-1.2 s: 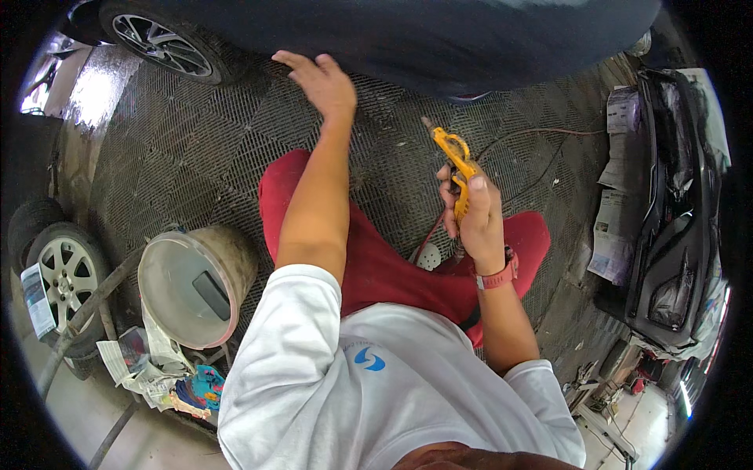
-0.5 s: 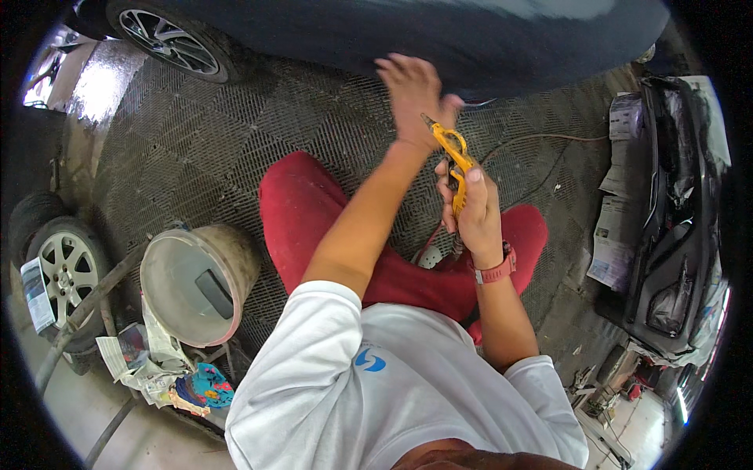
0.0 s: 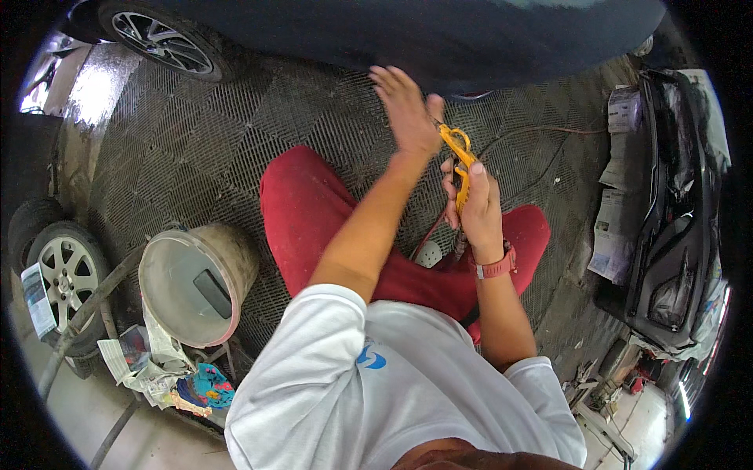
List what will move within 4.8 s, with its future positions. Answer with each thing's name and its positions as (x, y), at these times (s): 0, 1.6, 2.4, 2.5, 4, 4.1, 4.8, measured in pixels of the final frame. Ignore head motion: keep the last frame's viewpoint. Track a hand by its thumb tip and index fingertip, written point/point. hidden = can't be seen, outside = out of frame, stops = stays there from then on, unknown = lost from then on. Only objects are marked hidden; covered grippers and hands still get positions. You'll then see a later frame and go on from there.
yellow air blow gun with hose: (462, 157) (463, 162) (429, 146) (426, 145) (420, 131) (385, 123) (440, 137)
left hand: (437, 94)/(394, 67) (417, 83)/(389, 50) (241, 42)/(250, 38) (238, 41)/(255, 34) (342, 58)/(393, 59) (292, 53)/(335, 41) (348, 59)/(376, 65)
right hand: (477, 161)/(445, 169) (486, 166)/(444, 168) (441, 146)/(413, 158) (439, 147)/(412, 160) (421, 143)/(408, 147) (390, 140)/(382, 145) (451, 142)/(426, 150)

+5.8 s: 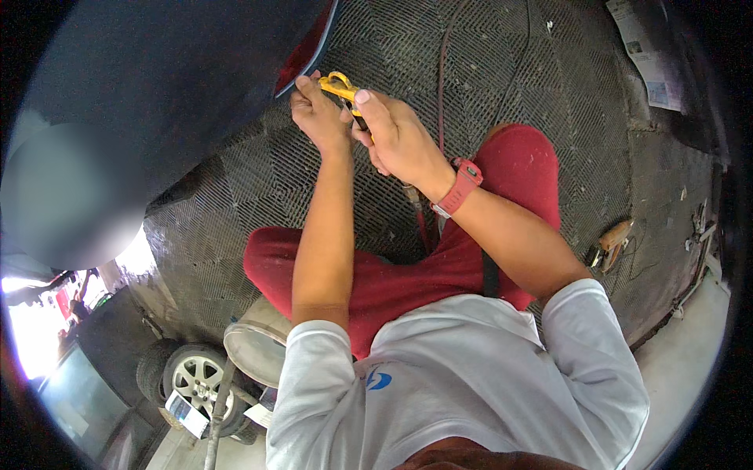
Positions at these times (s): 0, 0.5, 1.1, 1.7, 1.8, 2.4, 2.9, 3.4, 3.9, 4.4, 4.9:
yellow air blow gun with hose: (346, 93) (366, 73) (364, 75) (351, 72) (341, 83) (343, 78) (389, 61) (328, 120) (372, 92) (321, 136) (334, 140)
left hand: (298, 78)/(321, 81) (318, 47)/(333, 57) (294, 69)/(312, 64) (310, 43)/(314, 42) (308, 64)/(308, 61) (257, 111)/(286, 62) (282, 55)/(301, 9) (219, 170)/(223, 123) (287, 190)/(260, 174) (303, 290)/(279, 292) (216, 140)/(242, 127)
right hand: (360, 93)/(354, 127) (387, 69)/(378, 110) (385, 67)/(370, 108) (371, 67)/(369, 107) (362, 75)/(359, 114) (362, 81)/(355, 116) (404, 56)/(378, 87) (341, 111)/(336, 139) (381, 88)/(361, 112) (332, 140)/(329, 159) (331, 129)/(325, 156)

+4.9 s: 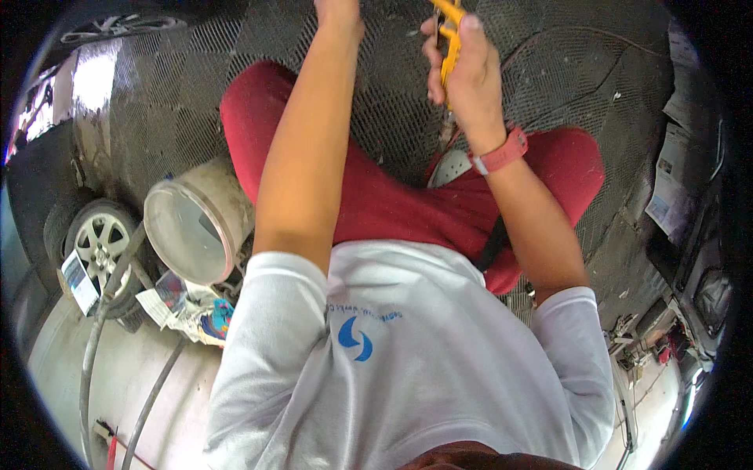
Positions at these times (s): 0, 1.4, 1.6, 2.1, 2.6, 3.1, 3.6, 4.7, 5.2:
yellow air blow gun with hose: (451, 26) (427, 25) (442, 18) (409, 20) hidden hidden hidden hidden hidden
left hand: outside outside outside/(245, 14) outside outside/(136, 22) unknown
right hand: (464, 15)/(420, 34) (452, 25)/(409, 49) (463, 22)/(416, 45) (418, 36)/(384, 58) unknown

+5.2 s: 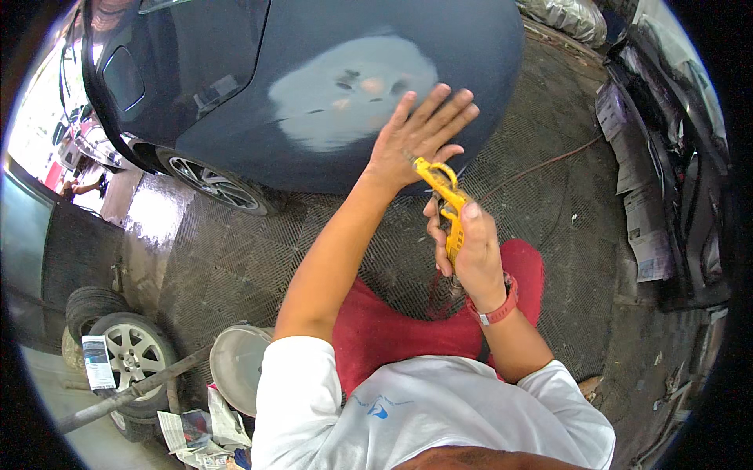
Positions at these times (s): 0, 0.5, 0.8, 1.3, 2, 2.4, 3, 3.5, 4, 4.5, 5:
yellow air blow gun with hose: (448, 197) (467, 204) (501, 195) (485, 192) (405, 78) (537, 180) (390, 255) (473, 168) (596, 191) (532, 320) (345, 302)
left hand: (446, 136)/(445, 92) (393, 113)/(376, 68) (480, 97)/(494, 48) (384, 150)/(403, 120) (353, 24)/outside (451, 70)/(447, 6) (261, 177)/(267, 169) (379, 197)/(416, 211) outside (209, 389)/(222, 393) (121, 298)/(134, 311)
right hand: (477, 198)/(433, 209) (492, 210)/(448, 216) (525, 200)/(474, 196) (507, 198)/(464, 203) (443, 88)/(404, 122) (557, 190)/(505, 179) (401, 265)/(395, 271) (502, 178)/(487, 209) (592, 209)/(581, 207) (515, 348)/(538, 313) (387, 303)/(405, 260)

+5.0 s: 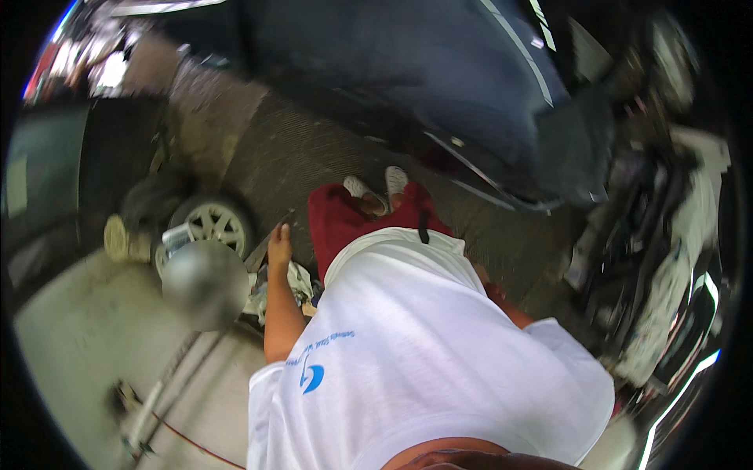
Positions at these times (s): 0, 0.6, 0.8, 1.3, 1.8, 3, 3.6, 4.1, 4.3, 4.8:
yellow air blow gun with hose: (443, 251) (370, 216) (321, 202) (264, 177) (214, 200) (152, 71) (145, 56) (124, 55) (119, 53) (129, 49)
left hand: (286, 226)/(281, 225) (210, 244)/(217, 245) (176, 233)/(182, 236) (159, 162)/(163, 160) (148, 129)/(151, 129) (165, 32)/(162, 36) (160, 22)/(157, 30) (131, 19)/(129, 24) (148, 19)/(138, 10) (154, 19)/(145, 6)
right hand: (460, 261)/(466, 243) (360, 225)/(375, 210) (310, 208)/(328, 197) (255, 182)/(269, 175) (202, 200)/(216, 203) (145, 74)/(153, 86) (137, 59)/(148, 72) (115, 58)/(127, 67) (110, 58)/(122, 66) (120, 53)/(130, 63)

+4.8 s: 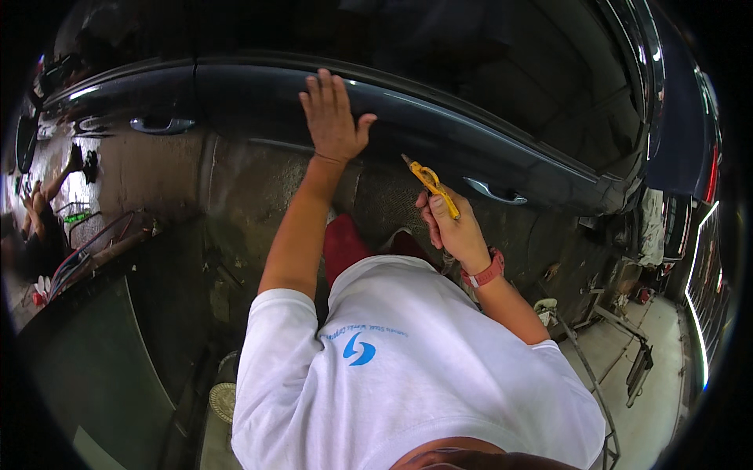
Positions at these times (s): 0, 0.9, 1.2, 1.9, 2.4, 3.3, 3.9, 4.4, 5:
yellow air blow gun with hose: (432, 184) (558, 219) (552, 224) (541, 242) (561, 235) (541, 241) (577, 233) (565, 219) (520, 194)
left hand: (374, 113)/(331, 75) (528, 237)/(545, 213) (405, 278)/(393, 272) (469, 144)/(425, 137) (537, 201)/(527, 173) (426, 138)/(387, 151) (551, 184)/(525, 182) (521, 185)/(494, 186) (497, 187)/(474, 171)
right hand: (432, 194)/(420, 207) (563, 227)/(541, 231) (555, 230)/(538, 238) (546, 251)/(531, 255) (567, 239)/(548, 246) (546, 252)/(534, 254) (584, 238)/(570, 243) (568, 225)/(558, 229) (521, 200)/(518, 204)

